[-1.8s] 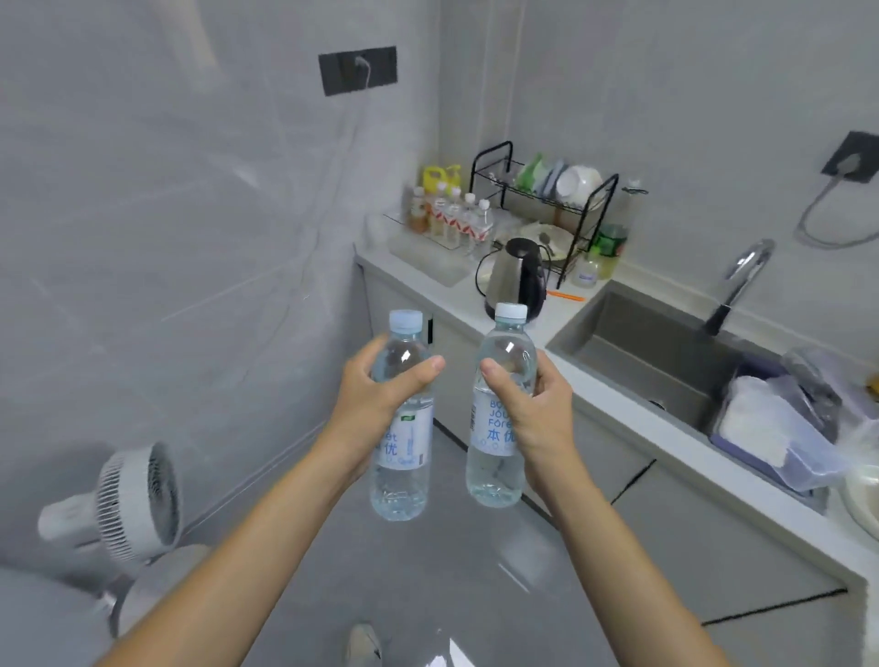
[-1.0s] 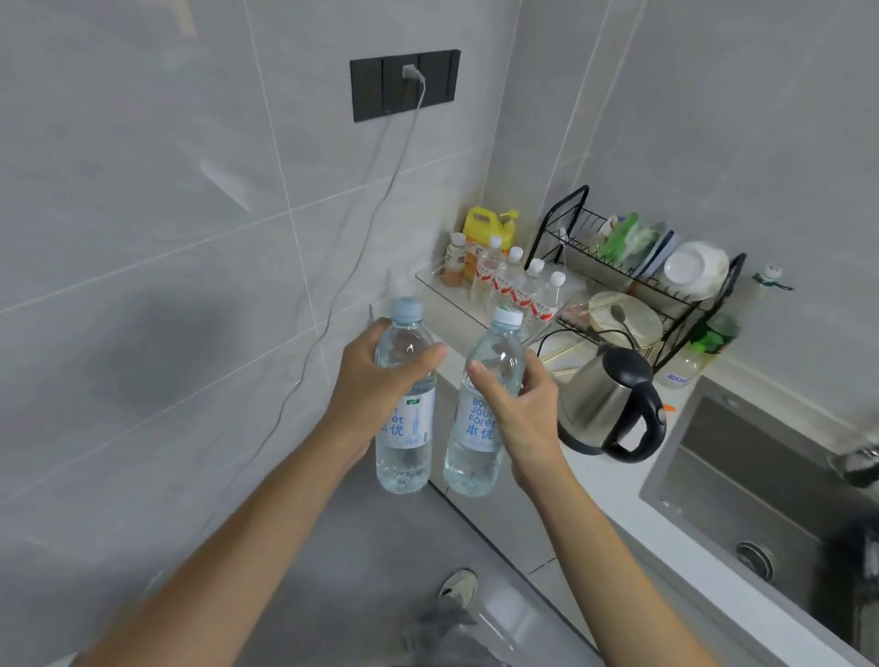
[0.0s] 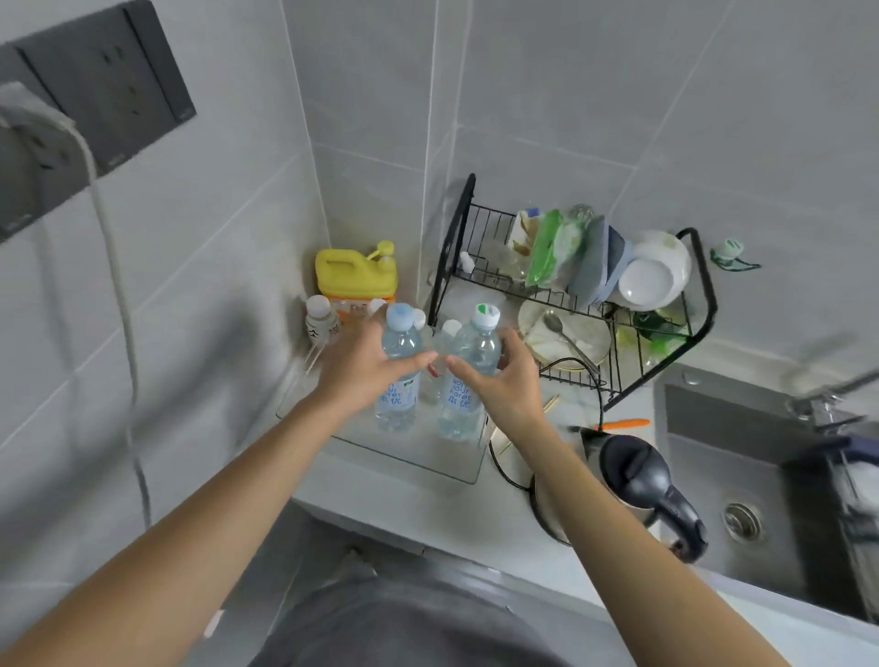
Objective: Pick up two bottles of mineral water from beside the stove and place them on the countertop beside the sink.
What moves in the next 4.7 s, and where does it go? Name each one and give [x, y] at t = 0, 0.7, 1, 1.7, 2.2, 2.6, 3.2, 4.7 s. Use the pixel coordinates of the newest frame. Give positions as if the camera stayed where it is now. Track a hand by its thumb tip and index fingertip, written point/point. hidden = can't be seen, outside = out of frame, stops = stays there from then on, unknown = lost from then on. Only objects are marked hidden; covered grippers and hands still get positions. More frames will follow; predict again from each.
blue-tinted water bottle with light blue cap: [398, 371] [428, 387] [435, 392] [434, 390] [435, 390] [434, 391] [431, 391] hidden
blue-tinted water bottle with white and green cap: [470, 374] [468, 400] [471, 399] [471, 398] [471, 399] [472, 399] [468, 400] hidden
left hand: [441, 352]/[411, 331] [451, 404]/[440, 372] [444, 416]/[446, 376] [447, 393]/[443, 362] [449, 380]/[444, 360] [444, 384]/[439, 365] [440, 390]/[443, 366] unknown
right hand: [444, 359]/[473, 340] [450, 410]/[475, 382] [459, 410]/[480, 377] [467, 394]/[479, 375] stops

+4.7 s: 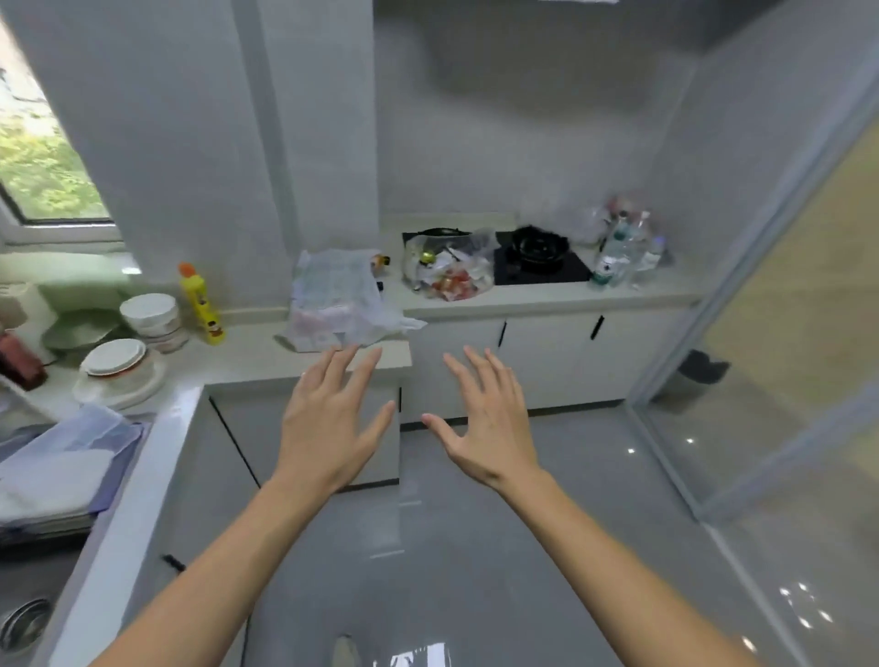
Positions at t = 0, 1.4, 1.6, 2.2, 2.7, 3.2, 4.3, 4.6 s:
water bottle with white cap and red label: [639, 237] [639, 237] [639, 237] [639, 237] [635, 232] [634, 240] [660, 194] [630, 209]
water bottle with dark blue cap and white label: [648, 260] [648, 260] [648, 260] [648, 260] [652, 257] [672, 251] [688, 183] [661, 187]
left hand: [392, 399]/[374, 349] [635, 229]/[626, 217] [638, 223]/[630, 211] [652, 211]/[648, 199] [649, 230]/[635, 214] [649, 239]/[635, 230] [668, 171]/[662, 175] [645, 173]/[622, 193]
right hand: [426, 410]/[448, 353] [651, 245]/[668, 230] [653, 242]/[668, 227] [641, 250]/[655, 235] [648, 258]/[653, 251] [667, 254]/[671, 247] [684, 169]/[673, 173] [663, 166]/[638, 186]

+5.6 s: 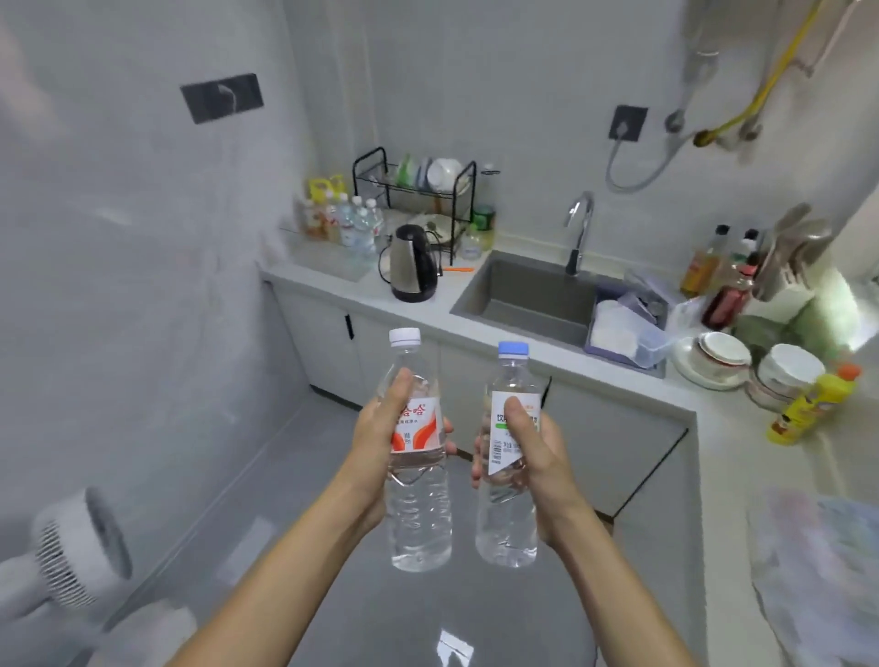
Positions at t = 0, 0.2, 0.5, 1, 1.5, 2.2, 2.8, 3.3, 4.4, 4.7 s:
water bottle with white cap and red label: [415, 451] [334, 400] [261, 320] [211, 231] [228, 170] [271, 167] [296, 193] [309, 208] stops
water bottle with dark blue cap and white label: [508, 455] [414, 384] [322, 305] [267, 229] [271, 172] [291, 162] [312, 193] [321, 205] stops
left hand: [420, 370]/[433, 403] [324, 325]/[343, 356] [241, 260]/[271, 292] [210, 196]/[224, 212] [231, 137]/[236, 159] [281, 165]/[278, 164] [305, 196]/[307, 189] [309, 215]/[318, 208] [312, 207]/[320, 205] [308, 207]/[316, 203]
right hand: [500, 401]/[485, 428] [395, 340]/[397, 368] [300, 270]/[315, 299] [255, 204]/[267, 222] [263, 158]/[265, 161] [288, 155]/[295, 155] [307, 198]/[321, 190] [316, 212]/[333, 205] [327, 210]/[329, 204] [325, 211]/[330, 206]

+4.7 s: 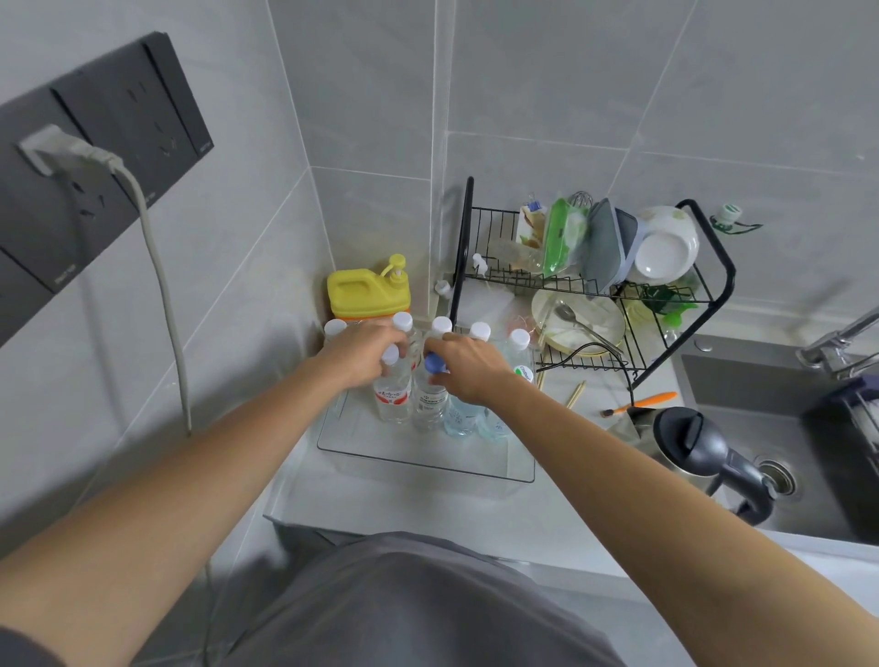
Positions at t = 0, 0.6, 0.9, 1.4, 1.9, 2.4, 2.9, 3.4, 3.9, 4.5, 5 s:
left hand: [382, 370]/[399, 357] [376, 369]/[398, 360] [389, 376]/[401, 350] [506, 264]/[495, 237] outside unknown
right hand: [432, 375]/[434, 355] [432, 372]/[440, 356] [429, 378]/[438, 352] [519, 308]/[534, 285] outside unknown

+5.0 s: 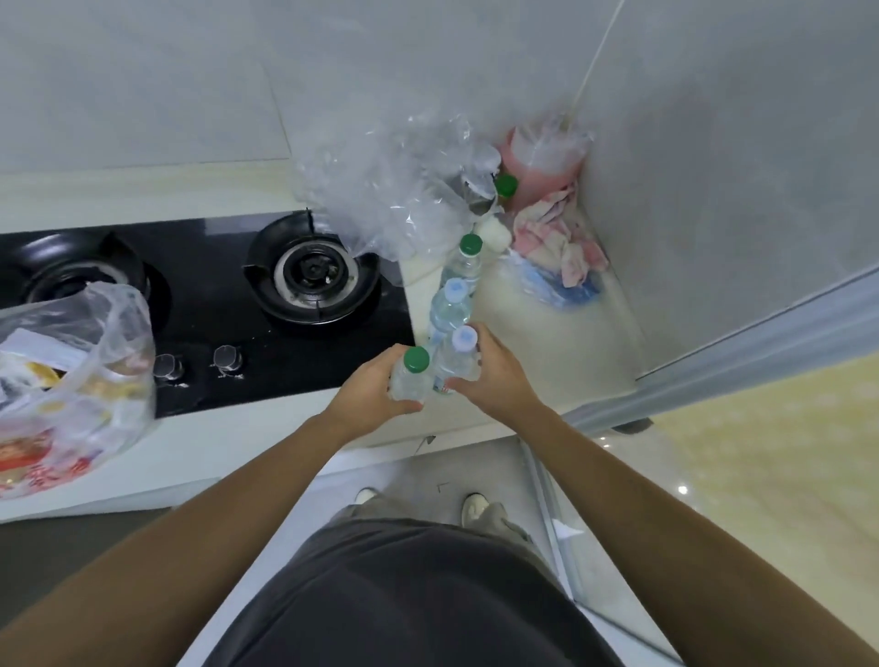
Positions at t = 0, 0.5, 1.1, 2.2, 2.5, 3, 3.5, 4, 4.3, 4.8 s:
water bottle with green cap and green label: [411, 378] [380, 396] outside hidden hidden hidden hidden hidden hidden hidden
water bottle with pale cap and blue-red label: [457, 359] [449, 368] [158, 569] hidden hidden hidden hidden hidden hidden hidden
left hand: [422, 409]/[420, 367] [409, 414]/[392, 379] outside unknown
right hand: [444, 385]/[458, 343] [449, 384]/[452, 346] [126, 639]/[50, 569] unknown

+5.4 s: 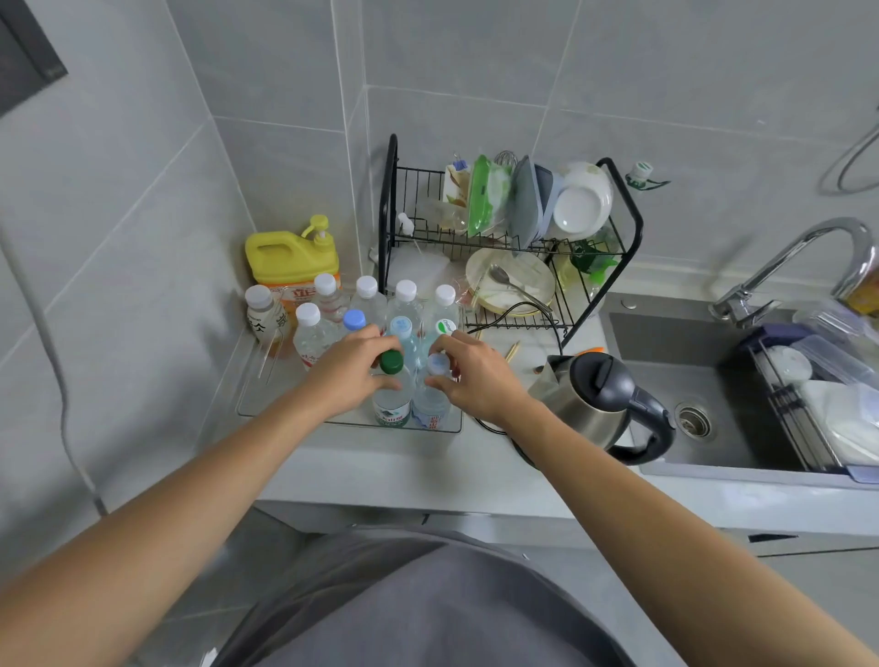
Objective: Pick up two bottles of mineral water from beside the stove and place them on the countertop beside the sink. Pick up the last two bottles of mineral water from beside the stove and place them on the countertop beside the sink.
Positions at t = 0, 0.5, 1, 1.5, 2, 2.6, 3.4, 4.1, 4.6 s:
left hand: [404, 388]/[397, 360] [405, 389]/[395, 364] [399, 385]/[396, 365] [398, 388]/[395, 367] [435, 317]/[426, 276] outside unknown
right hand: [426, 380]/[434, 359] [427, 377]/[436, 357] [430, 378]/[434, 357] [431, 380]/[433, 357] [464, 322]/[484, 289] outside unknown

